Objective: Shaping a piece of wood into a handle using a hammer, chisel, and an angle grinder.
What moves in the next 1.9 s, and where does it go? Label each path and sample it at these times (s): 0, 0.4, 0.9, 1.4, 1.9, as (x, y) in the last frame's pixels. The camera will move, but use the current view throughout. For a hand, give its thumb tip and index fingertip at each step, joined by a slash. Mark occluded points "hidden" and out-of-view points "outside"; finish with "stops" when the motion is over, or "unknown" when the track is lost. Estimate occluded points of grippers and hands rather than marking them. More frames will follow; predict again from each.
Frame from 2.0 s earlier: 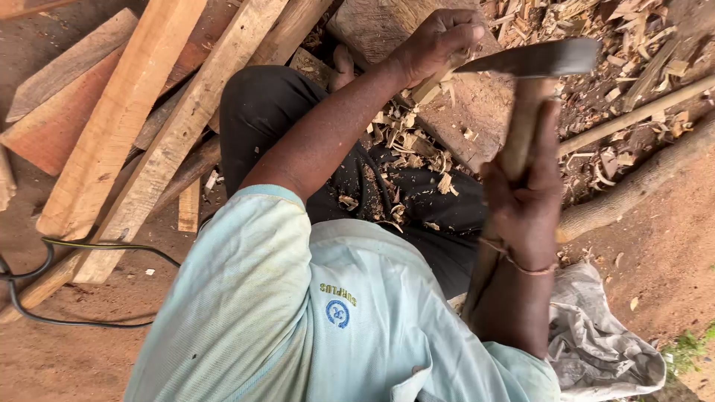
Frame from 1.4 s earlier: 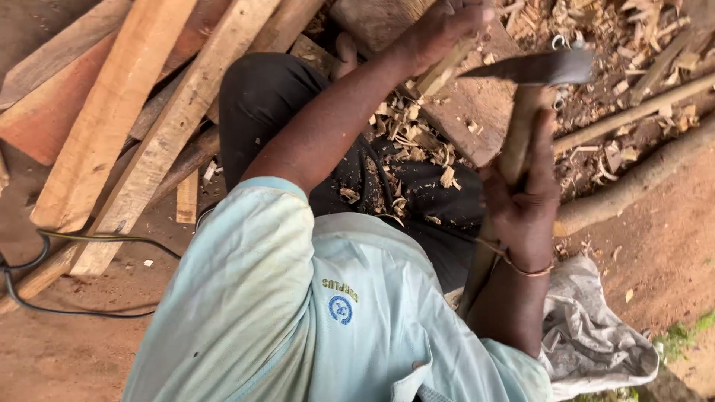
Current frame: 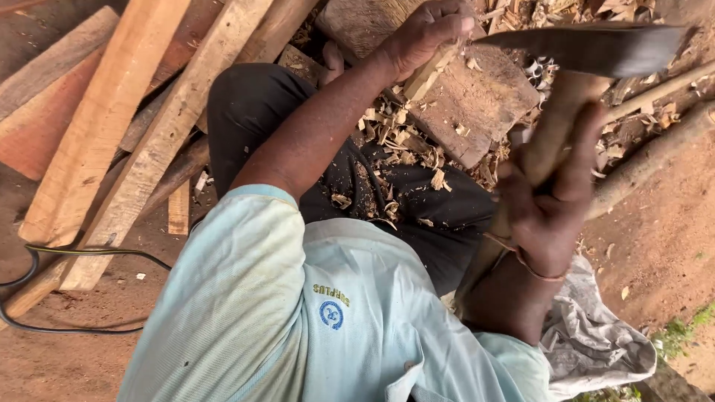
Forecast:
adze hammer with wooden handle: (547, 140) (507, 131) (504, 135) (468, 149) (505, 140)
left hand: (465, 27)/(460, 38) (477, 30)/(455, 40) (480, 28)/(463, 41) stops
right hand: (505, 172)/(586, 117) (495, 165)/(569, 106) (483, 164)/(538, 104) (462, 169)/(501, 114) (482, 168)/(535, 104)

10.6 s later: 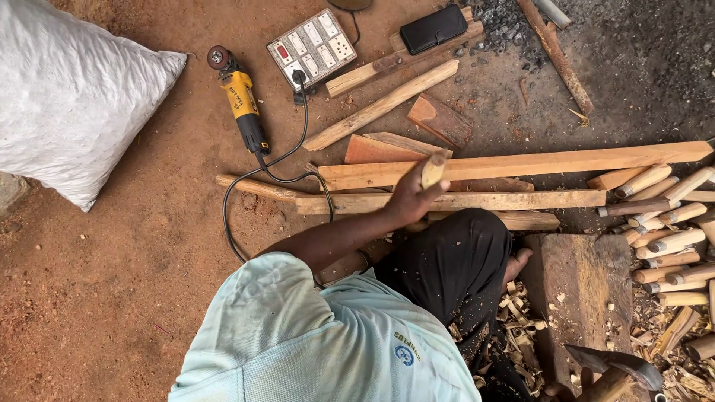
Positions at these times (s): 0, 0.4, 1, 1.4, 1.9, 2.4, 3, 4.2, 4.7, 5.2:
short pale wooden handle blank: (432, 171) (382, 48) (402, 88) (355, 32) (367, 58) (472, 161) (473, 181) (463, 87) (483, 117) (501, 137)
adze hammer with wooden handle: hidden (572, 372) (582, 369) (566, 371) (555, 384) (551, 378) (541, 374) (547, 379) (547, 372) (539, 375)
left hand: (446, 180)/(442, 154) (373, 48)/(406, 30) (407, 88)/(435, 52) (361, 39)/outside (372, 54)/(379, 2) (482, 150)/(493, 143) (490, 190)/(489, 178) (484, 101)/(479, 63) (488, 107)/(515, 106) (506, 129)/(506, 114)

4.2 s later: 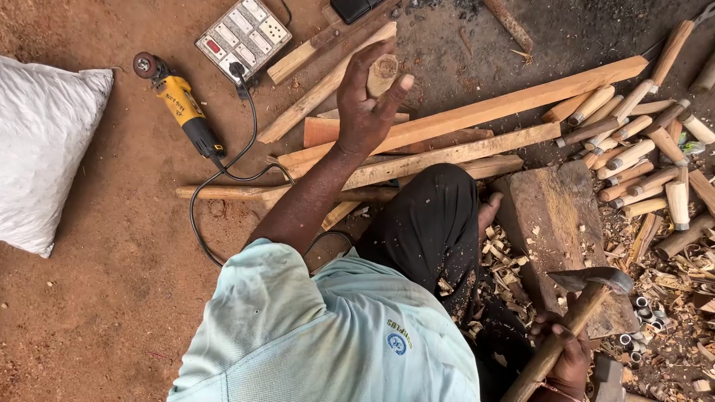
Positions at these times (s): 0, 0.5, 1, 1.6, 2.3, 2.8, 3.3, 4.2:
short pale wooden handle blank: (382, 76) (411, 100) (439, 112) (447, 106) (547, 80) (542, 219) (532, 240) (525, 235)
adze hammer with wooden handle: (564, 331) (561, 325) (553, 330) (552, 330) (561, 335) (544, 319) (599, 304) (594, 269)
left hand: (406, 84)/(390, 48) (408, 90)/(440, 78) (440, 103)/(437, 88) (442, 94)/(446, 84) (548, 62)/(560, 45) (550, 189)/(557, 216) (548, 211)/(545, 229) (553, 227)/(550, 235)
right hand: (556, 327)/(570, 299) (549, 323)/(563, 289) (544, 327)/(555, 291) (542, 327)/(554, 291) (548, 334)/(561, 303) (521, 332)/(575, 314) (557, 322)/(625, 287) (567, 288)/(625, 252)

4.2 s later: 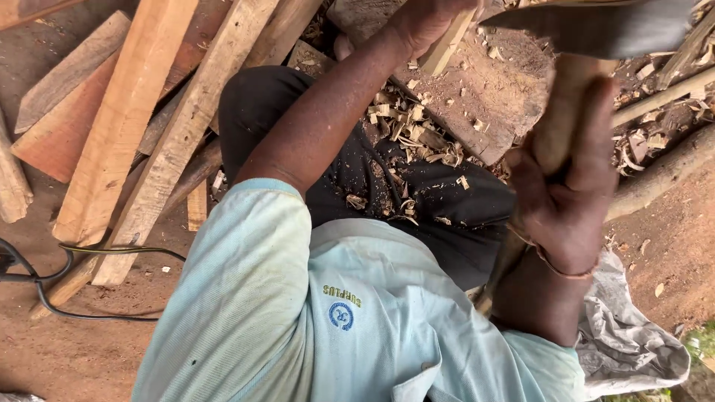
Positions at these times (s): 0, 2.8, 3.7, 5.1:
adze hammer with wooden handle: (559, 128) (479, 128) (624, 147) (542, 127)
left hand: (484, 10)/(483, 15) outside outside/(483, 13) outside/(488, 3)
right hand: (524, 153)/(611, 103) (469, 150)/(500, 91) (542, 168)/(698, 83) (508, 151)/(585, 105)

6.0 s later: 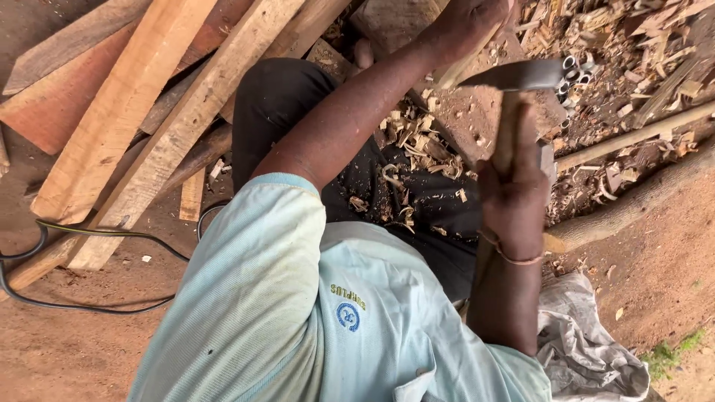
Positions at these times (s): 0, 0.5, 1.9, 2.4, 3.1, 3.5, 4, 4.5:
short pale wooden handle blank: (467, 57) (460, 52) (452, 67) (452, 69) (454, 59) (446, 71) (446, 64) (445, 57)
adze hammer with wooden handle: (506, 140) (484, 145) (600, 170) (531, 157) (484, 152) (528, 158) (535, 148) (522, 145)
left hand: (495, 3)/(492, 21) outside/(498, 17) (495, 25)/(487, 35) (490, 21)/(487, 29) (482, 2)/(485, 15) (487, 21)/(493, 23) (478, 21)/(476, 15) (487, 23)/(488, 26)
right hand: (494, 156)/(529, 109) (466, 163)/(507, 109) (540, 192)/(649, 149) (507, 183)/(579, 135) (464, 173)/(501, 121) (499, 183)/(564, 134) (500, 177)/(566, 129) (492, 172)/(559, 122)

